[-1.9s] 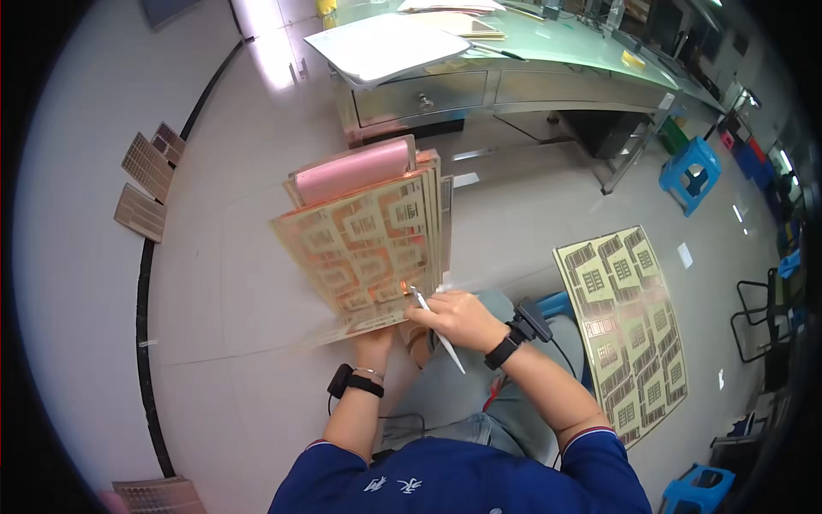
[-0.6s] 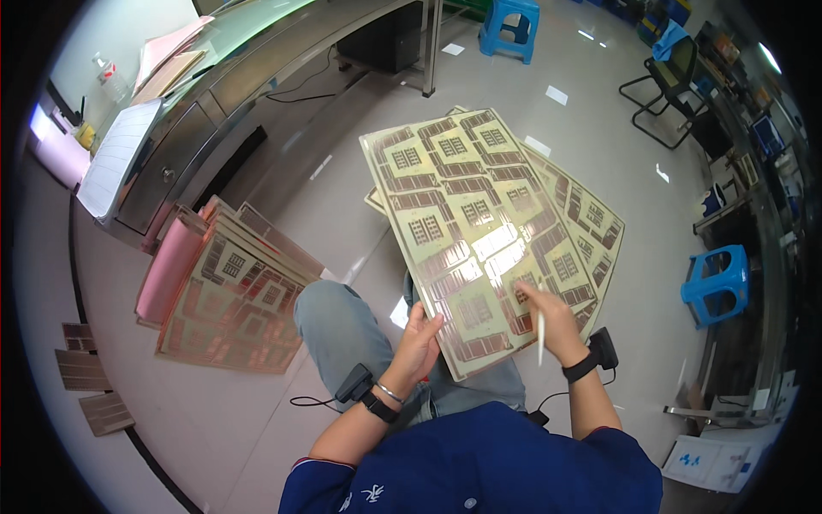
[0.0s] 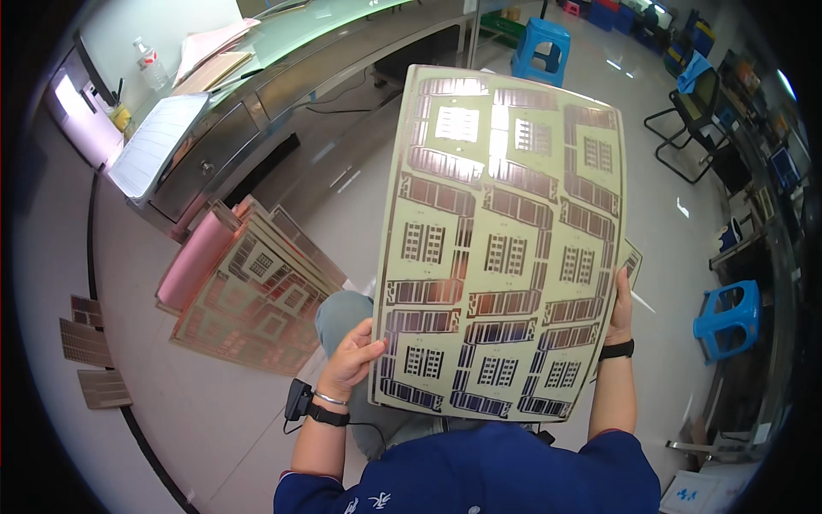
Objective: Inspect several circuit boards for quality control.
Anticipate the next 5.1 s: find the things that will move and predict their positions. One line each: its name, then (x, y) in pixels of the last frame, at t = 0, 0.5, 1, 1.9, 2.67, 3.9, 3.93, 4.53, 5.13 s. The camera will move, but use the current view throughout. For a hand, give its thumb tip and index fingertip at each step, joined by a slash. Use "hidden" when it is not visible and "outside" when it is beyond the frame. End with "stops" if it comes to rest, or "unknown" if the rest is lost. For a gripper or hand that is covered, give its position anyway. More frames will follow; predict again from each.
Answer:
copper-patterned circuit board: (505, 252) (489, 179) (436, 268) (448, 299) (502, 290) (487, 305) (489, 305) (510, 309) (374, 452)
white pen-shaped tool: (579, 331) (596, 306) (651, 279) (659, 299) hidden hidden hidden (677, 273) (566, 396)
left hand: (380, 345)/(388, 315) (344, 318)/(360, 293) (282, 318)/(284, 302) (293, 314)/(291, 287) (307, 334)/(306, 311) (311, 334)/(305, 315) (310, 335)/(304, 316) (301, 360)/(286, 339) (339, 402)/(342, 377)
right hand: (619, 268)/(597, 255) (584, 273)/(577, 255) (648, 258)/(635, 243) (646, 256)/(633, 227) (637, 247)/(624, 226) (656, 249)/(625, 225) (655, 249)/(624, 224) (669, 251)/(646, 227) (509, 374)/(486, 379)

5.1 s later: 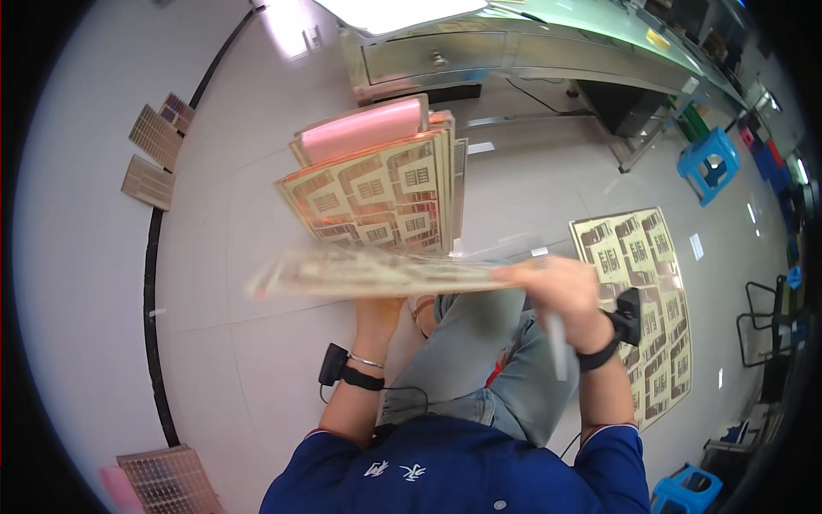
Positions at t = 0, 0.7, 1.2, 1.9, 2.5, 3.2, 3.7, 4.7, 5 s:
copper-patterned circuit board: (392, 274) (375, 223) (398, 197) stops
copper-patterned circuit board: (642, 302) (642, 302) (643, 319) (634, 302) (655, 275) (627, 268) (634, 293) (642, 320) (648, 323)
white pen-shaped tool: (556, 341) (530, 305) (665, 378) (653, 414) (677, 401) (689, 433) (699, 419) (699, 414) (699, 410)
left hand: (365, 271)/(381, 257) (383, 253)/(387, 248) (503, 299)/(520, 294) (551, 358)/(561, 343) (482, 276)/(510, 274) (457, 258)/(464, 244) (421, 241)/(433, 233) (431, 251)/(445, 235) (424, 254)/(434, 240)
right hand: (527, 291)/(512, 275) (525, 284)/(505, 264) (671, 366)/(676, 353) (665, 391)/(671, 379) (679, 362)/(674, 354) (701, 394)/(708, 377) (704, 383)/(700, 367) (717, 363)/(703, 342) (713, 364)/(704, 346)

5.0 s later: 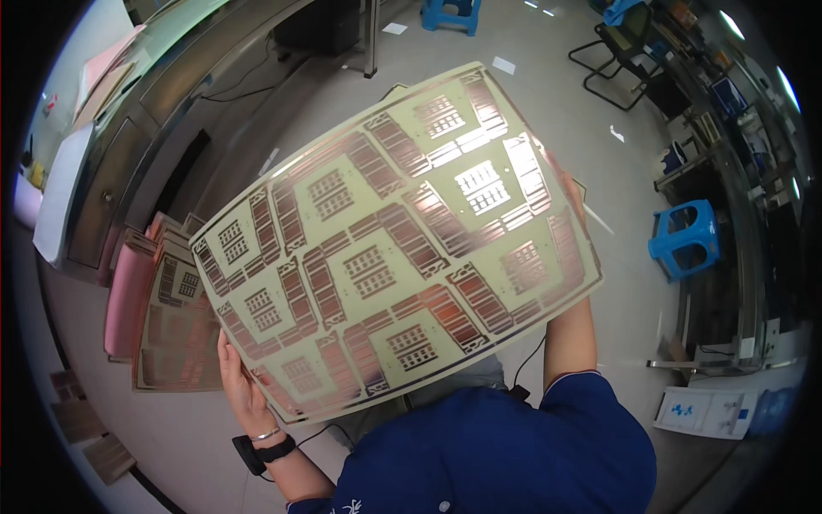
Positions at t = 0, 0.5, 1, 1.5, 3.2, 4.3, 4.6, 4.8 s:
copper-patterned circuit board: (375, 267) (362, 269) (319, 276) (294, 356) (302, 293) (211, 346) (185, 350) (185, 350)
copper-patterned circuit board: (396, 91) (396, 91) (396, 91) (396, 91) (396, 91) (396, 91) (477, 184) (488, 187)
white pen-shaped tool: (596, 218) (594, 213) (581, 212) hidden (589, 214) (336, 327) (523, 205) (565, 232)
left hand: (226, 345)/(226, 323) (217, 358)/(212, 335) (212, 361)/(209, 333) (202, 364)/(194, 356) (223, 385)/(215, 377) (242, 349)/(244, 338) (241, 328)/(242, 304) (349, 325)/(364, 302)
right hand: (567, 168)/(539, 159) (553, 192)/(539, 188) (554, 189)/(541, 183) (576, 161)/(549, 151) (554, 188)/(541, 174) (314, 312)/(285, 318) (516, 181)/(502, 163) (567, 211)/(558, 195)

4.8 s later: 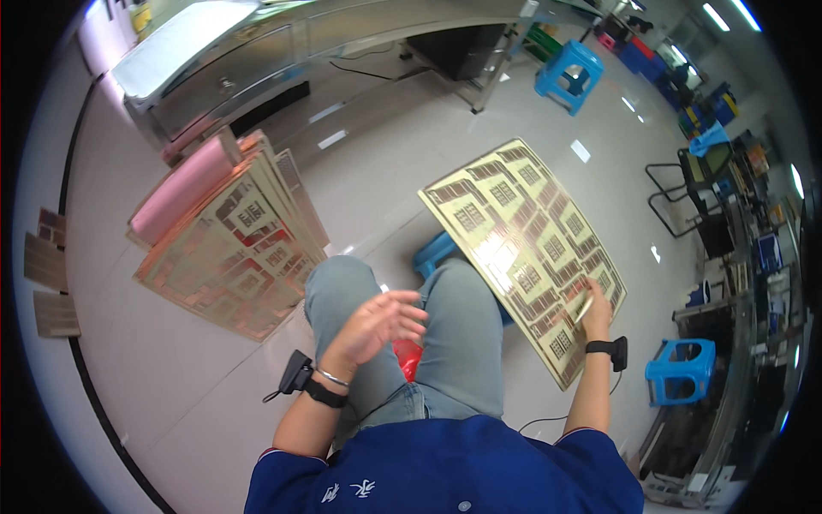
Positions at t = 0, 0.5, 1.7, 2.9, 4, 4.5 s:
copper-patterned circuit board: (533, 251) (502, 252) (500, 216) (481, 325) (474, 313) (445, 188)
white pen-shaped tool: (582, 310) (556, 341) (618, 329) hidden hidden (583, 320)
left hand: (395, 304)/(412, 293) (460, 328)/(463, 307) (347, 287)/(351, 262) (281, 292)/(280, 275) (286, 293)/(310, 278) (389, 312)/(397, 279)
right hand: (590, 293)/(588, 278) (552, 315)/(552, 296) (607, 287)/(599, 268) (648, 292)/(646, 265) (620, 283)/(597, 267) (565, 298)/(560, 273)

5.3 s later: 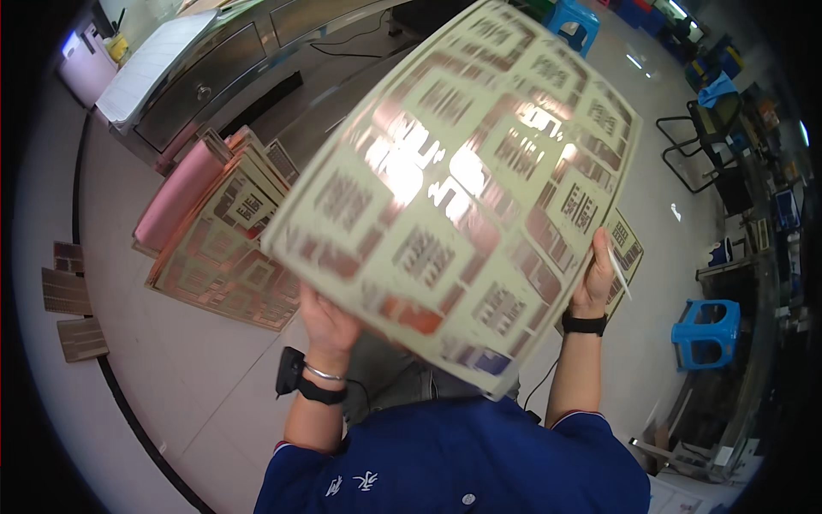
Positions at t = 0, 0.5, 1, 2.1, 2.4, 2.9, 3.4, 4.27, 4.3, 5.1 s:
copper-patterned circuit board: (482, 173) (497, 190) (448, 234) (481, 246) (492, 239) (467, 231) (470, 234) (260, 280) (260, 278) (240, 247)
copper-patterned circuit board: (623, 251) (623, 251) (623, 251) (623, 251) (623, 251) (623, 251) (623, 251) (623, 251) (623, 251) (570, 219)
white pen-shaped tool: (618, 271) (655, 289) (659, 291) hidden hidden (668, 270) (653, 275) (346, 325) (344, 321) (632, 247)
left hand: (290, 270)/(335, 239) (333, 267)/(331, 241) (272, 270)/(275, 255) (285, 268)/(282, 251) (283, 270)/(289, 248) (287, 279)/(285, 259) (271, 295)/(266, 277) (268, 332)/(278, 303) (271, 330)/(281, 302) (270, 287)/(272, 261)
right hand: (598, 231)/(586, 212) (652, 248)/(644, 226) (642, 249)/(629, 235) (651, 222)/(624, 201) (660, 228)/(627, 201) (647, 238)/(632, 224) (631, 246)/(620, 239) (330, 314)/(312, 315) (329, 310)/(311, 311) (635, 227)/(633, 215)

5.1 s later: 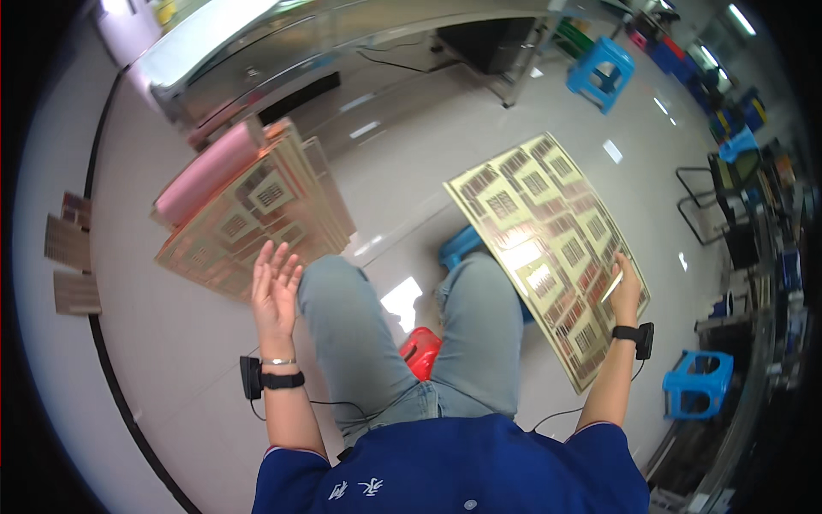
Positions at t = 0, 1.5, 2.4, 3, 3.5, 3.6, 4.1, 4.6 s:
copper-patterned circuit board: (552, 251) (541, 256) (565, 258) (558, 208) (502, 258) (501, 268) (491, 270) (513, 308)
white pen-shaped tool: (613, 285) (584, 376) (632, 380) (598, 355) (650, 373) (646, 371) (641, 360) hidden
left hand: (263, 265)/(269, 244) (443, 290)/(443, 275) (440, 299)/(442, 266) (420, 285)/(431, 265) (307, 266)/(323, 257) (298, 263)/(316, 257) (286, 262)/(302, 261) (294, 218)/(300, 201)
right hand: (617, 266)/(617, 254) (597, 349)/(599, 341) (620, 348)/(612, 331) (593, 319)/(585, 300) (650, 338)/(641, 320) (639, 336)/(628, 319) (638, 323)/(628, 307) (673, 304)/(664, 290)

